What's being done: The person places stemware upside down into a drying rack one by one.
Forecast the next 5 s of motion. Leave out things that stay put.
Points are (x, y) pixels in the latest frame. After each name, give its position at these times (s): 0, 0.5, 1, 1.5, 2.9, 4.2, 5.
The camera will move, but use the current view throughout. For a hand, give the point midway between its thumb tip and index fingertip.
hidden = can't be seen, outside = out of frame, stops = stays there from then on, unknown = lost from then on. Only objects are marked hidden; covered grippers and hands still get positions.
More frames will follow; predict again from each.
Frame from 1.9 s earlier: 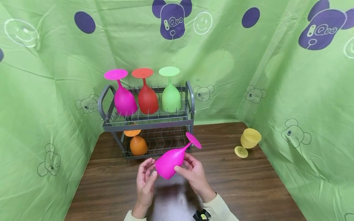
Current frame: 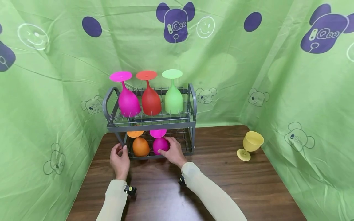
yellow plastic wine glass: (251, 144) (251, 144) (251, 144) (251, 144) (251, 144) (252, 143) (236, 145)
left hand: (120, 146) (120, 146) (123, 150) (132, 158) (165, 177) (166, 182) (165, 182)
right hand: (159, 145) (159, 145) (164, 147) (184, 147) (257, 147) (254, 142) (239, 147)

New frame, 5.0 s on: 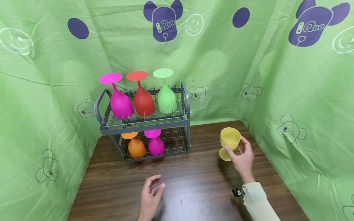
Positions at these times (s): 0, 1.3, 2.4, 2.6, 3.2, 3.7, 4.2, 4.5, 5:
yellow plastic wine glass: (230, 141) (191, 165) (179, 180) (179, 180) (178, 177) (176, 170) (176, 168) stops
left hand: (161, 181) (165, 180) (169, 182) (168, 182) (166, 180) (162, 178) stops
right hand: (233, 143) (190, 170) (175, 187) (174, 187) (176, 184) (182, 175) (184, 172) (182, 171) (180, 171)

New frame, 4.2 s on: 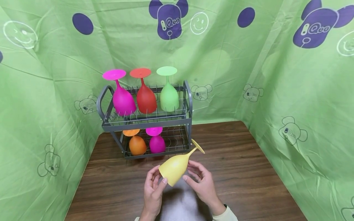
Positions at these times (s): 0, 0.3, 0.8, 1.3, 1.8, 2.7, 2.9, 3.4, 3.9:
yellow plastic wine glass: (177, 166) (179, 166) (179, 166) (178, 161) (178, 151) (175, 141) stops
left hand: (162, 174) (164, 174) (163, 173) (156, 171) (133, 163) (116, 150) (117, 149) (118, 146) (118, 145)
right hand: (185, 171) (183, 170) (182, 169) (181, 164) (180, 153) (176, 142) stops

